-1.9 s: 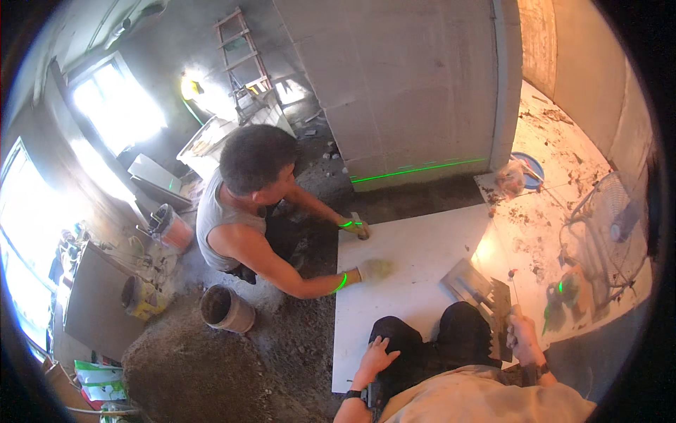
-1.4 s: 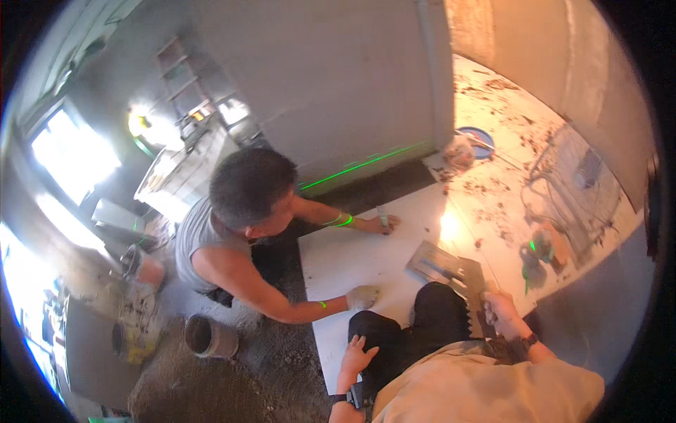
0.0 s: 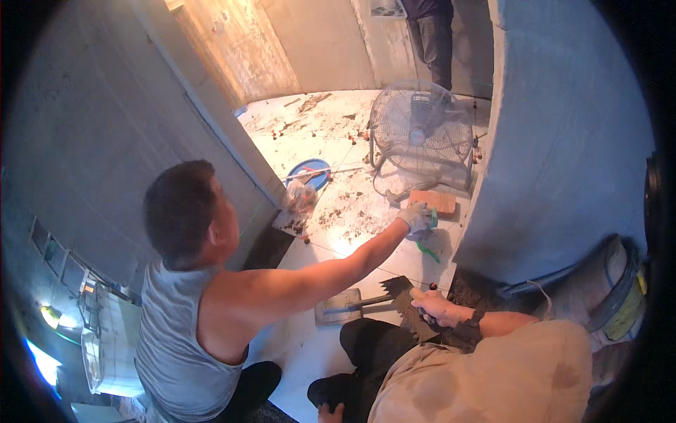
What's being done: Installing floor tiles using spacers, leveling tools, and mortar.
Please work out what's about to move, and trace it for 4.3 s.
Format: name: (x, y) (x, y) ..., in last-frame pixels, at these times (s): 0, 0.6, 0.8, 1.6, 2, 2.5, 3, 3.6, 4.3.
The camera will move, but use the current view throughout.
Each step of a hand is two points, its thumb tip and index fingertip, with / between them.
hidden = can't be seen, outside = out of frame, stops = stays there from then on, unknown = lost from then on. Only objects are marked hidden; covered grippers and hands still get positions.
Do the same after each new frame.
notched trowel with wooden handle: (410, 307) (412, 311) (410, 311) (398, 318) (384, 316) (407, 304) (397, 301) (387, 306) (386, 305)
left hand: (339, 404)/(325, 401) (341, 393)/(325, 391) (341, 390)/(325, 389) (344, 408)/(334, 409) (356, 422)/outside (323, 363)/(320, 368) (322, 349)/(314, 352) (321, 355)/(311, 356) (349, 418)/(329, 419)
right hand: (412, 299)/(419, 303) (415, 303)/(422, 308) (413, 303)/(420, 307) (406, 292)/(410, 295) (394, 292)/(400, 295) (408, 295)/(415, 300) (396, 302)/(403, 301) (378, 301)/(386, 300) (402, 311)/(402, 303)

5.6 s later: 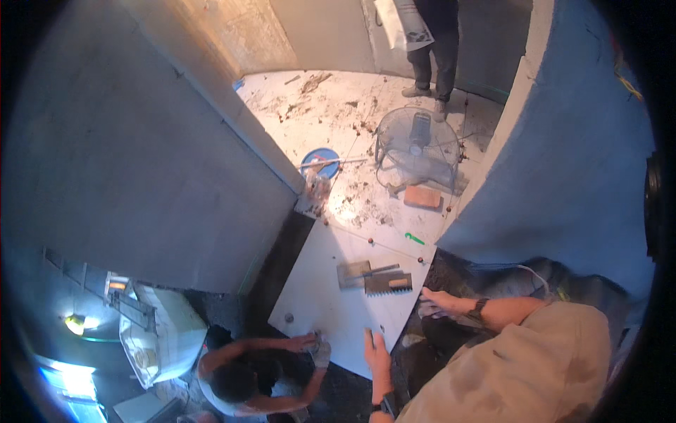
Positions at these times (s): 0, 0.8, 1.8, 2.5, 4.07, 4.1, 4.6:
left hand: (380, 333)/(369, 327) (369, 394)/(370, 391) (361, 381)/(359, 383) (355, 399)/(352, 399) (293, 145)/(291, 148) (287, 140)/(285, 142) (265, 132)/(260, 137)
right hand: (420, 291)/(418, 301) (459, 283)/(462, 288) (463, 295)/(466, 298) (475, 358)/(478, 359) (465, 276)/(469, 279) (465, 268)/(469, 271) (426, 145)/(426, 150)

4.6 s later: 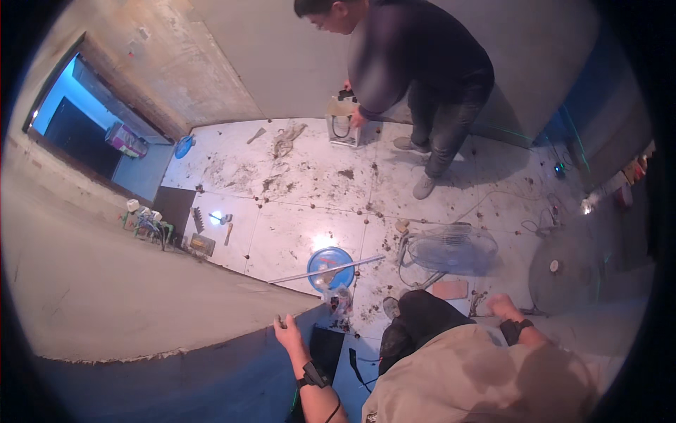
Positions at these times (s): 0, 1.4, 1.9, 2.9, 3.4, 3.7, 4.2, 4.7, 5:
left hand: (288, 313)/(279, 311) (274, 240)/(271, 243) (239, 202)/(241, 205) (253, 126)/(255, 129) (265, 107)/(266, 112) (272, 91)/(273, 94) (273, 95)/(273, 99) stops
right hand: (487, 299)/(486, 303) (446, 261)/(449, 260) (396, 184)/(395, 189) (364, 131)/(364, 133) (358, 99)/(359, 102) (366, 77)/(367, 82) (369, 85)/(370, 92) (344, 93)/(345, 92) (343, 80)/(344, 81)

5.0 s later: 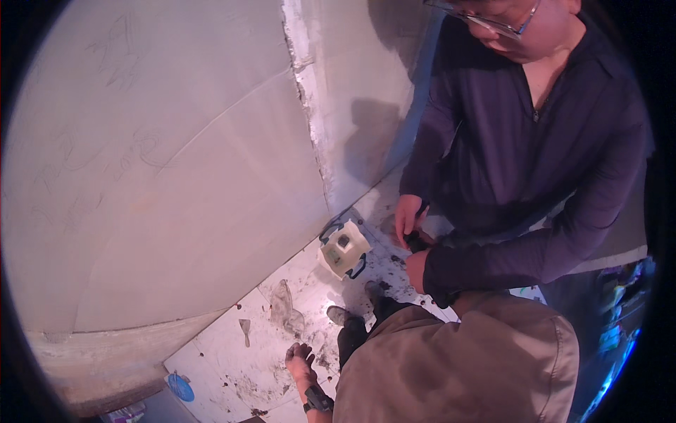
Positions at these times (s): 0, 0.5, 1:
left hand: (297, 342)/(297, 341) (313, 314)/(315, 314) (312, 317)/(312, 317)
right hand: (432, 278)/(430, 275) (436, 261)/(432, 260) (437, 245)/(424, 254)

